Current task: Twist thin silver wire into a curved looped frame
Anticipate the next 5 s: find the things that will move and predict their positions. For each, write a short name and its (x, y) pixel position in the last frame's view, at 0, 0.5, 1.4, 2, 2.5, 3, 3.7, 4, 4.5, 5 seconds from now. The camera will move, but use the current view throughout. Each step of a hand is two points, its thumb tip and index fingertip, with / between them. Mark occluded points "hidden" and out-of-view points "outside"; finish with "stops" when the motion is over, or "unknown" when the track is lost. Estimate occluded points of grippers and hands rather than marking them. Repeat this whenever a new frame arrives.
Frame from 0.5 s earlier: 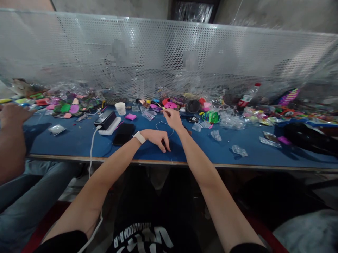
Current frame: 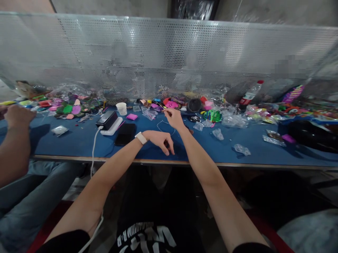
thin silver wire: (165, 124) (168, 130) (167, 121) (163, 118) (163, 117) (159, 117) (160, 119) (161, 120) (157, 117) (163, 117)
left hand: (170, 156)/(174, 155) (162, 126)/(157, 126) (160, 108)/(162, 111) (155, 105)/(157, 106) (154, 106)/(155, 109) (152, 103)/(154, 105) (152, 103)/(154, 109) (154, 105)/(156, 108) (148, 103)/(149, 108) (154, 107)/(154, 108)
right hand: (164, 111)/(161, 112) (169, 121)/(171, 122) (174, 102)/(173, 106) unknown

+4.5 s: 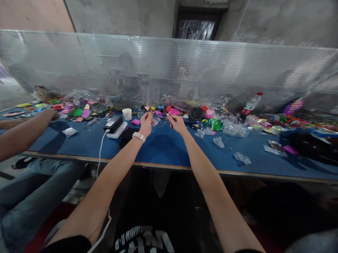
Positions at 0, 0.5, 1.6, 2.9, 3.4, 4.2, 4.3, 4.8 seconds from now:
thin silver wire: (160, 123) (166, 123) (168, 134) (168, 135) (168, 126) stops
left hand: (153, 110)/(153, 114) (158, 114)/(158, 115) (167, 118)/(165, 119) (166, 122)/(166, 126) (166, 120)/(166, 121) stops
right hand: (167, 115)/(167, 121) (176, 109)/(173, 115) (165, 115)/(167, 120) (164, 117)/(164, 115) (165, 115)/(164, 112) (166, 114)/(164, 113) (167, 115)/(163, 115) (168, 116)/(162, 116)

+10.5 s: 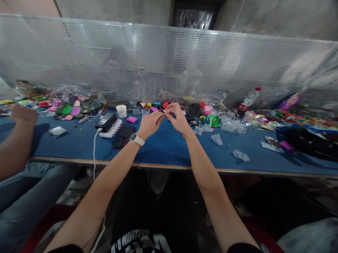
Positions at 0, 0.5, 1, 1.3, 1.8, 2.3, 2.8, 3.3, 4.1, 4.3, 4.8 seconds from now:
thin silver wire: (164, 121) (164, 124) (166, 122) (164, 123) (164, 120) (162, 121) (161, 125) (162, 128) (169, 120) (168, 116) (168, 116)
right hand: (164, 112)/(165, 109) (163, 116)/(163, 114) (165, 111)/(167, 117) (165, 114)/(162, 112) (164, 114)/(163, 115) (163, 115)/(161, 115) (163, 114)/(159, 112) (163, 112)/(162, 113) (176, 105)/(174, 107) (180, 103)/(178, 106) (180, 103)/(178, 105)

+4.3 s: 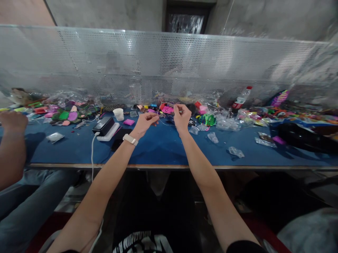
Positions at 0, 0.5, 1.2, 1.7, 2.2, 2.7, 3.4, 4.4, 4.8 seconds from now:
thin silver wire: (164, 117) (164, 117) (164, 126) (163, 129) (161, 128) (157, 130) (159, 128) (159, 127) (161, 130)
right hand: (174, 104)/(173, 107) (175, 105)/(173, 107) (161, 114)/(162, 110) (158, 117)/(158, 116) (157, 116)/(158, 113) (156, 118)/(156, 113) (157, 117)/(158, 116) (158, 116)/(160, 115) (158, 118)/(160, 118)

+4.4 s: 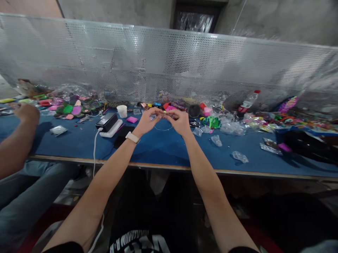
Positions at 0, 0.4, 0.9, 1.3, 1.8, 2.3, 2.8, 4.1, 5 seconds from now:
left hand: (164, 115)/(164, 113) (165, 119)/(163, 117) (163, 114)/(163, 112) (163, 116)/(164, 116) (164, 119)/(164, 116) (164, 115)/(159, 124) (162, 118)/(165, 116) (165, 116)/(158, 125) (163, 120)/(163, 121)
right hand: (163, 115)/(164, 114) (163, 117)/(164, 117) (162, 117)/(164, 117) (163, 118)/(165, 117) (165, 116)/(166, 117) (161, 120)/(163, 120) (163, 118)/(164, 118) (161, 121)/(163, 122) (163, 120)/(165, 121)

